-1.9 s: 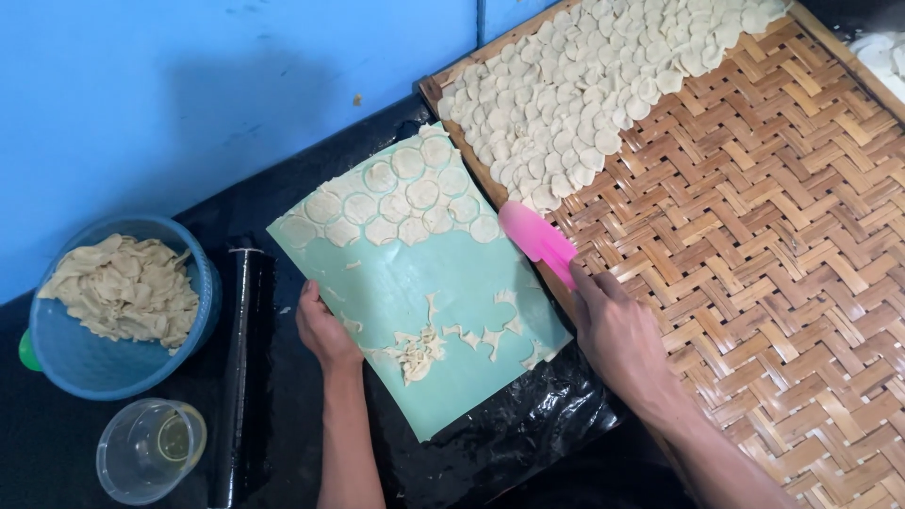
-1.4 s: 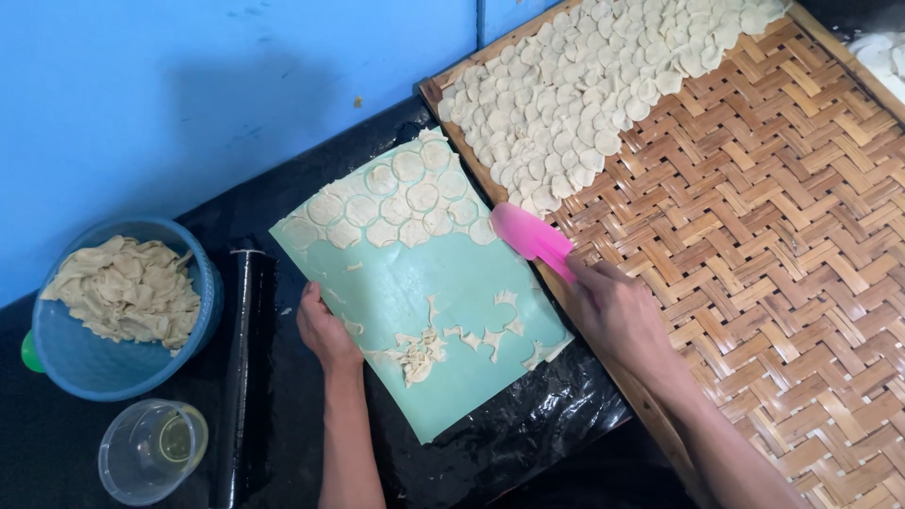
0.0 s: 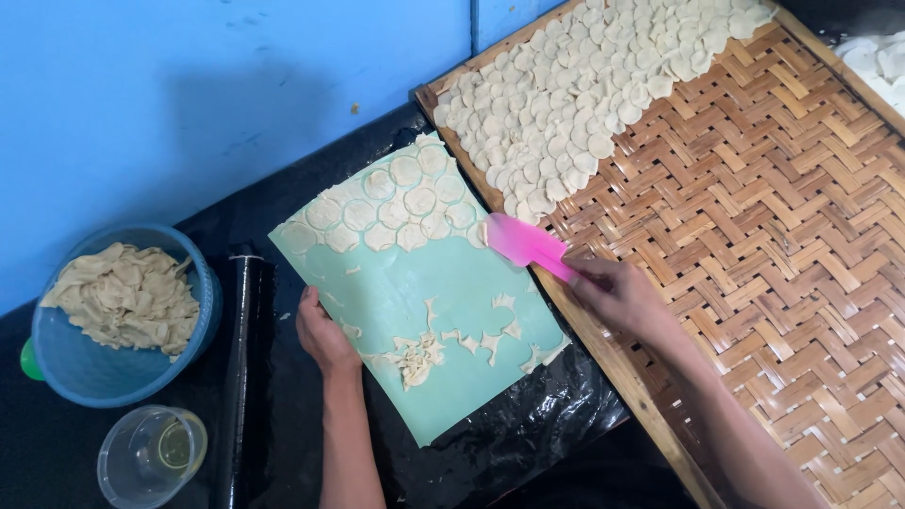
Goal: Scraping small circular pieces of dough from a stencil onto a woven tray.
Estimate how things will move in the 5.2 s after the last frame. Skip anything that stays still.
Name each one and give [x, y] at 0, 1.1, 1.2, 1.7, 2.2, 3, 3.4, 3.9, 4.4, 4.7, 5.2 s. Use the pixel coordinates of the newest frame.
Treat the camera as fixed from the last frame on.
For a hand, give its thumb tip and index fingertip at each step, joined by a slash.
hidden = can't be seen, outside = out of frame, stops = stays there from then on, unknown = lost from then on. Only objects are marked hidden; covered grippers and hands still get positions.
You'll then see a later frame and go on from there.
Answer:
green plastic stencil sheet: [420, 288] [462, 282] [468, 279] [485, 281] [491, 282] stops
pink spatula: [532, 246] [663, 163] [664, 159] [672, 157] [607, 225] [586, 217] [589, 223] [616, 212] [680, 153] [686, 139] [586, 227]
small dough disc: [481, 235] [624, 129] [624, 127] hidden hidden hidden hidden hidden hidden hidden hidden
small dough disc: [461, 215] [461, 215] [461, 215] [461, 215] [461, 215] [461, 215] [538, 215] [570, 186] [638, 123] [642, 121] hidden
left hand: [307, 290]/[332, 271] [344, 268]/[373, 251] [358, 260]/[386, 245] [375, 258]/[395, 238] [380, 260]/[406, 254] stops
right hand: [573, 283]/[569, 263] [682, 205]/[682, 193] [683, 204]/[685, 191] [694, 216]/[699, 189] [636, 270]/[641, 251] [626, 259]/[621, 240] [631, 261]/[626, 239] [660, 263]/[644, 247] [699, 197]/[701, 184] [704, 187]/[712, 166] [627, 269]/[624, 247]

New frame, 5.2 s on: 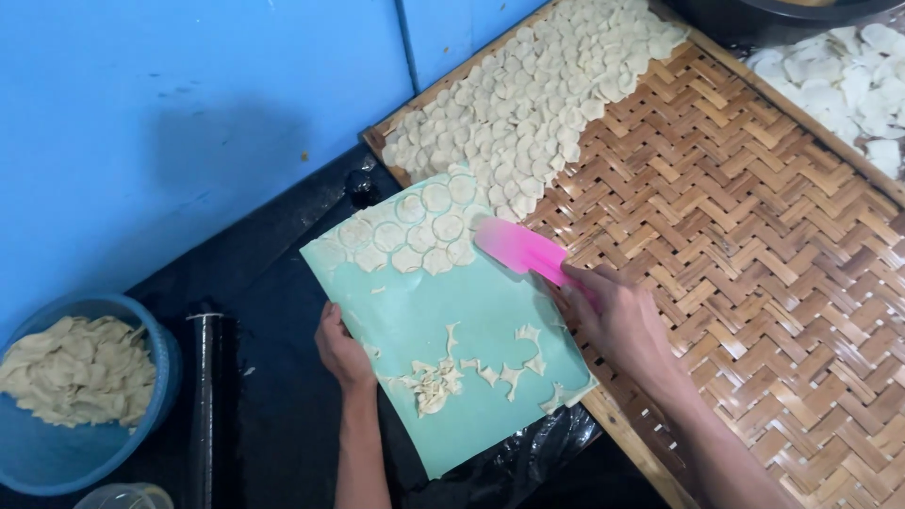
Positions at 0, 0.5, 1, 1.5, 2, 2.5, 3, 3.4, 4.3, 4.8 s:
pink spatula: [527, 252] [511, 247] [513, 244] [508, 243] [499, 249] [517, 249] [517, 252] [511, 254] [621, 157] [617, 152]
small dough disc: [461, 252] [461, 252] [461, 252] [461, 252] [461, 252] [461, 252] [461, 252] [461, 254] [583, 130] [580, 133]
right hand: [569, 290]/[565, 268] [555, 283]/[551, 261] [560, 286]/[555, 260] [557, 281]/[548, 259] [547, 283]/[538, 262] [572, 283]/[560, 262] [560, 282]/[554, 258] [552, 282]/[547, 265] [643, 201]/[646, 186] [644, 196]/[645, 173]

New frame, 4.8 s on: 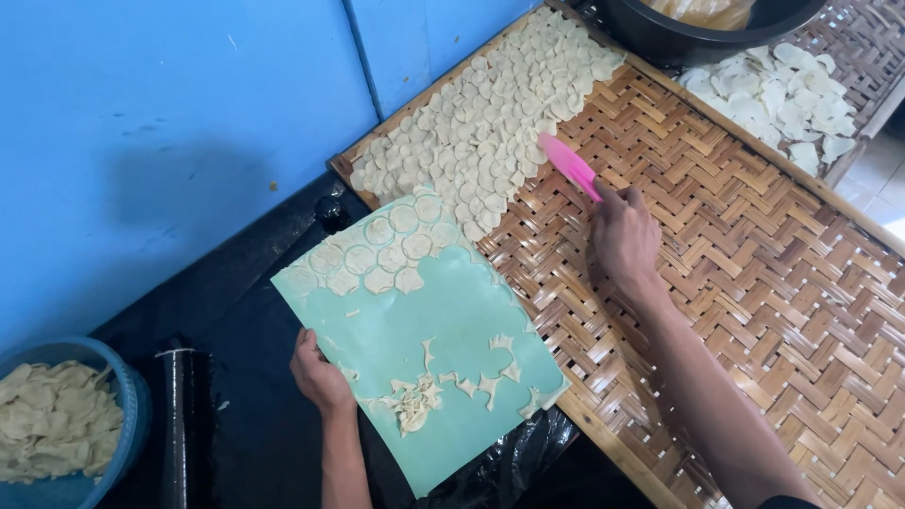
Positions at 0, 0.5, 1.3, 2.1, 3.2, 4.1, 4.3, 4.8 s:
pink spatula: [571, 167] [474, 261] [461, 271] [448, 273] [456, 273] [458, 290] [458, 292] [578, 186]
small dough disc: [409, 280] [409, 280] [409, 280] [409, 280] [407, 283] [409, 295] [409, 293] [536, 162]
right hand: [599, 206]/[599, 185] [531, 289]/[521, 271] [518, 299]/[500, 276] [507, 296]/[486, 278] [503, 295]/[494, 281] [503, 306]/[498, 292] [508, 311]/[500, 299] [599, 225]/[603, 211]

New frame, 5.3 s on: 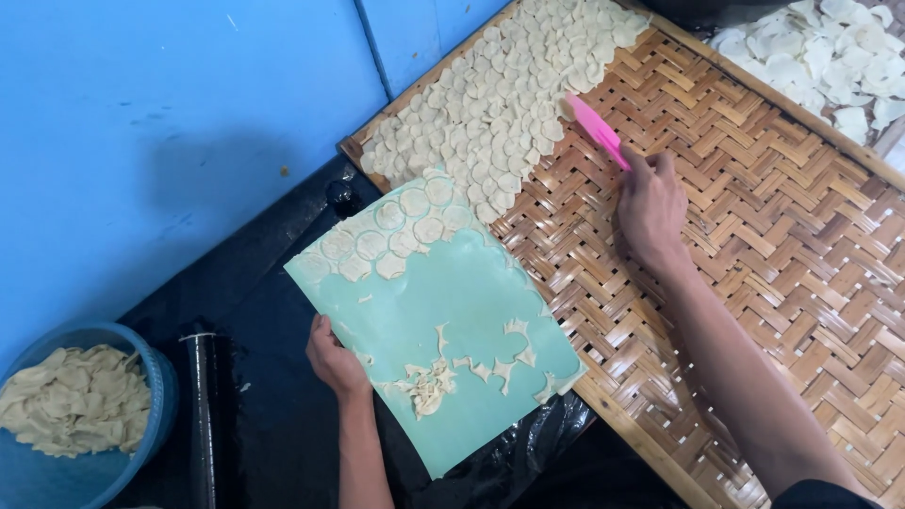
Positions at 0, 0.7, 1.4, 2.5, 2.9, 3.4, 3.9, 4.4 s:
pink spatula: [600, 133] [606, 134] [616, 120] [456, 260] [454, 264] [444, 261] [440, 264] [471, 252]
small dough disc: [390, 266] [390, 266] [390, 266] [390, 266] [390, 266] [390, 266] [388, 266] [409, 245]
right hand: [631, 173]/[628, 149] [629, 172]/[629, 158] [638, 175]/[638, 148] [504, 292]/[497, 272] [502, 297]/[494, 275] [492, 295]/[486, 276] [485, 292]/[479, 276] [521, 294]/[510, 278]

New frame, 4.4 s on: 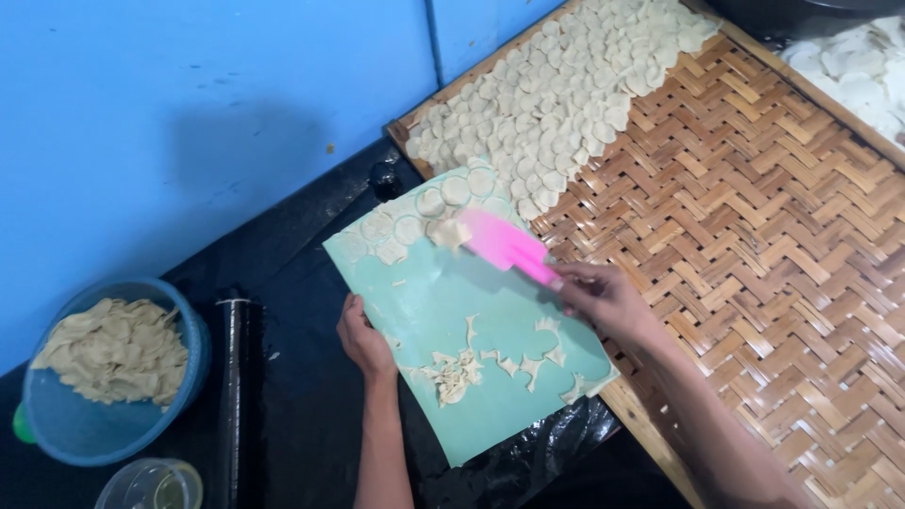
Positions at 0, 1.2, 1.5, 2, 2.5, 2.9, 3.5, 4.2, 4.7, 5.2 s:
pink spatula: [511, 246] [593, 165] [454, 250] [450, 255] [442, 259] [559, 194] [681, 121] [591, 173] [471, 233] [472, 233]
small dough disc: [390, 250] [390, 250] [390, 250] [390, 250] [390, 249] [514, 173] [648, 87] hidden hidden hidden
right hand: [559, 293]/[547, 276] [629, 217]/[627, 195] [507, 289]/[500, 269] [497, 291]/[489, 271] [493, 300]/[483, 280] [605, 246]/[597, 231] [699, 161]/[694, 155] [630, 224]/[630, 204] [516, 276]/[512, 254] [515, 274]/[512, 255]

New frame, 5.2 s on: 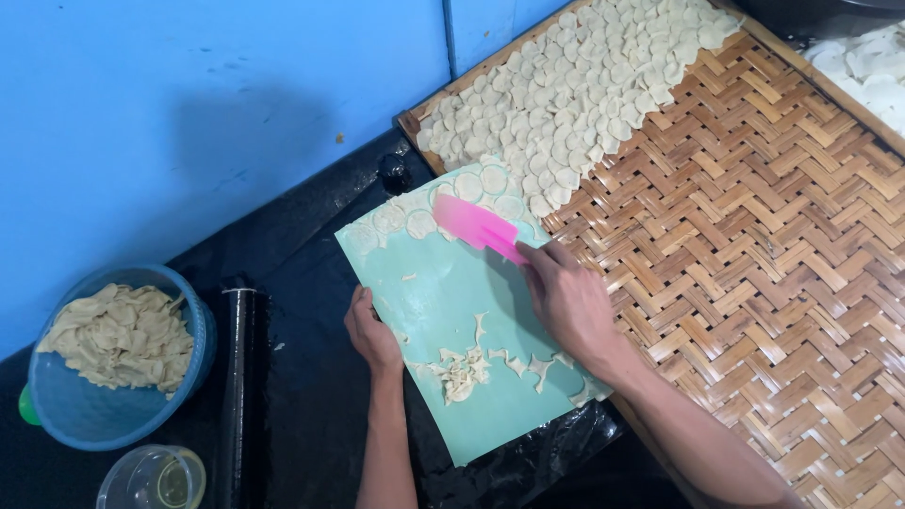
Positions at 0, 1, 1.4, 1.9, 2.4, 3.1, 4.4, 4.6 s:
green plastic stencil sheet: [474, 307] [476, 305] [475, 304] [477, 303] [476, 303] [492, 248] [508, 258] [507, 258]
pink spatula: [481, 228] [554, 208] [716, 126] [716, 112] [694, 168] [632, 242] [616, 188] [609, 190]
small dough disc: [420, 225] [508, 181] [679, 92] [670, 87] hidden hidden hidden hidden
left hand: [364, 292]/[389, 287] [365, 291]/[391, 287] [367, 288]/[392, 280] [370, 289]/[394, 281] [371, 280]/[395, 271] [406, 202]/[425, 200] [409, 227]/[432, 228] [407, 229]/[431, 235]
right hand: [524, 270]/[520, 251] [599, 262]/[588, 250] [728, 178]/[726, 167] [728, 152]/[733, 142] [715, 223]/[718, 205] [651, 293]/[657, 275] [641, 238]/[645, 220] [634, 235]/[639, 220]

